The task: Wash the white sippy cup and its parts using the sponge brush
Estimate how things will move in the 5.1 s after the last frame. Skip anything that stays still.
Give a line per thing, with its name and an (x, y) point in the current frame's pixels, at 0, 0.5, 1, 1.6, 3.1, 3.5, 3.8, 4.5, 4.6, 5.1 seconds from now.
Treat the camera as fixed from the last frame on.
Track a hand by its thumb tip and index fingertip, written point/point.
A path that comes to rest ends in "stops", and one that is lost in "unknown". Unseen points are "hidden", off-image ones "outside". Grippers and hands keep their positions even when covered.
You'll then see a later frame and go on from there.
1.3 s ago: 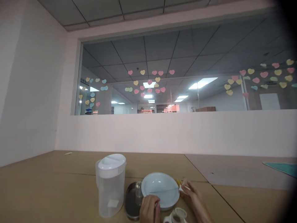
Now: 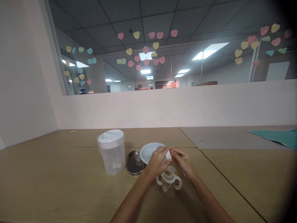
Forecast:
white screw-on lid ring with clear nipple: (168, 155) (167, 157) (167, 157) (157, 150) (163, 155) (166, 154) (169, 151) (179, 163) stops
left hand: (173, 160)/(174, 149) (172, 162)/(170, 148) (169, 161)/(172, 146) (158, 152)/(157, 151) (162, 158)/(165, 155) (162, 149)/(164, 149) (164, 148)/(167, 148) (173, 161)/(177, 162) (172, 163)/(177, 164) (168, 173)/(166, 157)
right hand: (172, 151)/(170, 149) (172, 150)/(169, 152) (169, 155)/(169, 152) (170, 151)/(171, 148) (167, 155)/(165, 149) (168, 153)/(164, 146) (169, 155)/(166, 145) (176, 169)/(180, 159) (175, 171)/(180, 161) (176, 168)/(179, 161)

